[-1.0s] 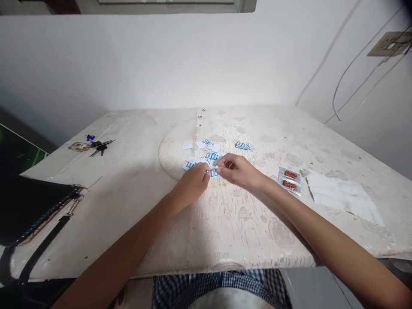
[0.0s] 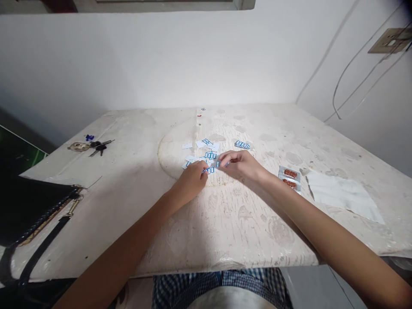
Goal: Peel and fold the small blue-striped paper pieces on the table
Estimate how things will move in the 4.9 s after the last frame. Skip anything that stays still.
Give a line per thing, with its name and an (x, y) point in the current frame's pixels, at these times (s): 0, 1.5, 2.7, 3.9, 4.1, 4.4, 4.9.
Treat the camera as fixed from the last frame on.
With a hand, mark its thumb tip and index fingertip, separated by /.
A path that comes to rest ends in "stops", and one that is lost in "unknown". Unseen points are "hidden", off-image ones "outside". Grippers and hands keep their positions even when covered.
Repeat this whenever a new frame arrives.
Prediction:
stack of blue-striped paper pieces: (209, 171) (210, 173) (200, 159) (210, 174) stops
left hand: (205, 172)/(208, 174) (209, 172)/(211, 179) (195, 158)/(202, 159) (208, 176)/(212, 175) (206, 178)/(212, 175) (209, 172)/(212, 175) (207, 171)/(211, 177)
right hand: (223, 166)/(221, 167) (212, 171)/(218, 173) (211, 187)/(213, 173) (217, 173)/(219, 172) (217, 172)/(219, 171) (218, 171)/(214, 163) (219, 164)/(218, 169)

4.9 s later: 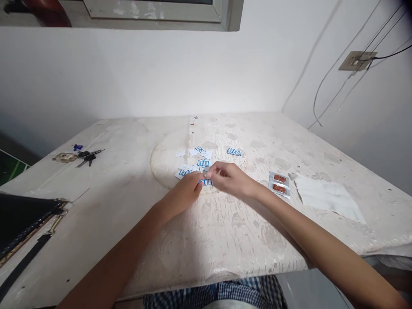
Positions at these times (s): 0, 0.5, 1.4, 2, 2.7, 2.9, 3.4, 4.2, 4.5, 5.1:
stack of blue-striped paper pieces: (206, 182) (194, 169) (202, 177) (203, 181) (206, 180) stops
blue-striped paper piece: hidden (203, 179) (213, 165) (205, 178) hidden hidden hidden hidden hidden hidden
blue-striped paper piece: hidden hidden (207, 155) (207, 155) (207, 155) (207, 155) (207, 155) (205, 152) (205, 155) (208, 175)
left hand: (201, 180)/(205, 185) (192, 168)/(197, 171) (199, 179)/(202, 183) (200, 183)/(204, 183) (201, 181)/(205, 185) (202, 180)/(206, 185) (198, 184)/(203, 188) (195, 183)/(201, 188) (199, 178)/(202, 182) (200, 180)/(203, 180)
right hand: (211, 173)/(211, 177) (208, 184)/(202, 176) (221, 166)/(215, 164) (211, 179)/(211, 180) (209, 181)/(210, 183) (210, 181)/(210, 184) (218, 163)/(214, 164) (207, 155)/(203, 147) (210, 155)/(209, 155) (214, 175)/(218, 178)

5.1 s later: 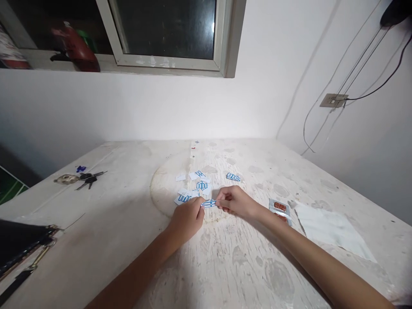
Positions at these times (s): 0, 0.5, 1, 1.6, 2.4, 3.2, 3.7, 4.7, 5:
blue-striped paper piece: (200, 174) (200, 174) (200, 174) (198, 174) (208, 192) hidden hidden hidden hidden
right hand: (216, 203)/(220, 206) (213, 203)/(212, 200) (216, 182)/(212, 182) (203, 176)/(199, 169) (214, 194)/(208, 189) (214, 205)/(201, 207) (227, 191)/(216, 186) (220, 201)/(217, 205) (215, 204)/(214, 206)

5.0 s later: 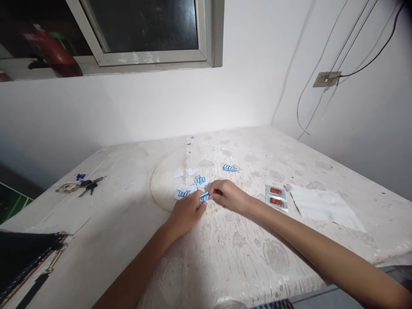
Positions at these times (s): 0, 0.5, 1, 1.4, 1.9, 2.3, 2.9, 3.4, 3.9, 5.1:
blue-striped paper piece: (200, 180) (200, 180) (200, 180) (200, 180) (200, 180) (200, 180) (200, 180) (198, 178) (208, 174) (210, 193)
right hand: (212, 196)/(211, 198) (212, 195)/(204, 194) (213, 197)/(205, 196) (215, 198)/(206, 197) (214, 198)/(205, 197) (214, 199)/(205, 197) (210, 180)/(205, 181) (200, 180)/(198, 180) (209, 174)/(207, 172) (220, 190)/(212, 189)

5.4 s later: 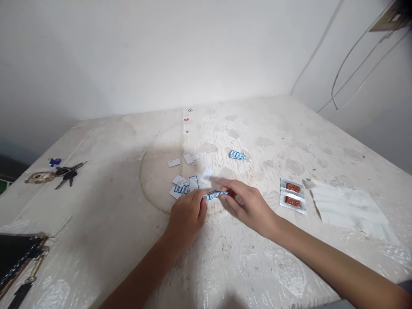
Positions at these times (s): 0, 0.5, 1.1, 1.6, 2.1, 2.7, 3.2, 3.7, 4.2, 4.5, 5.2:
stack of blue-striped paper pieces: (214, 196) (210, 197) (211, 197) (213, 199) (215, 199) (213, 203) stops
blue-striped paper piece: (206, 176) (206, 176) (206, 176) (206, 176) (206, 176) (206, 176) (206, 176) (206, 176) (205, 176) (218, 201) (215, 203)
left hand: (204, 199)/(207, 198) (204, 204)/(208, 200) (204, 201)/(207, 200) (206, 201)/(207, 201) (207, 202)/(207, 203) (205, 205)/(207, 209) (206, 207)/(207, 213) (204, 206)/(207, 211) (206, 205)/(209, 210) (207, 203)/(209, 206) (208, 206)/(212, 204)
right hand: (227, 196)/(214, 186) (221, 199)/(207, 190) (218, 198)/(213, 198) (218, 200)/(216, 201) (220, 200)/(214, 202) (219, 205)/(215, 209) (218, 203)/(214, 201) (210, 180)/(205, 165) (212, 178)/(208, 179) (227, 205)/(224, 198) (222, 204)/(226, 207)

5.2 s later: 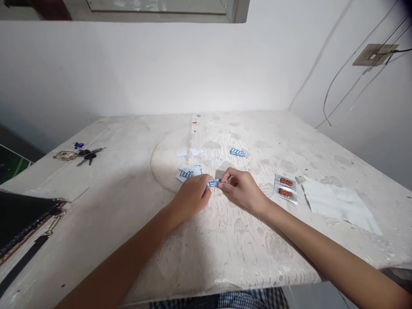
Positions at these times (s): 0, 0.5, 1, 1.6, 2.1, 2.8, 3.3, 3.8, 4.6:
blue-striped paper piece: hidden hidden hidden (184, 168) (184, 168) (184, 168) (184, 168) (182, 170) (210, 180)
right hand: (220, 183)/(224, 186) (222, 182)/(218, 176) (220, 183)/(213, 179) (221, 185)/(211, 180) (221, 186)/(210, 179) (221, 185)/(212, 182) (222, 177)/(216, 174) (184, 174)/(185, 171) (215, 176)/(212, 178)

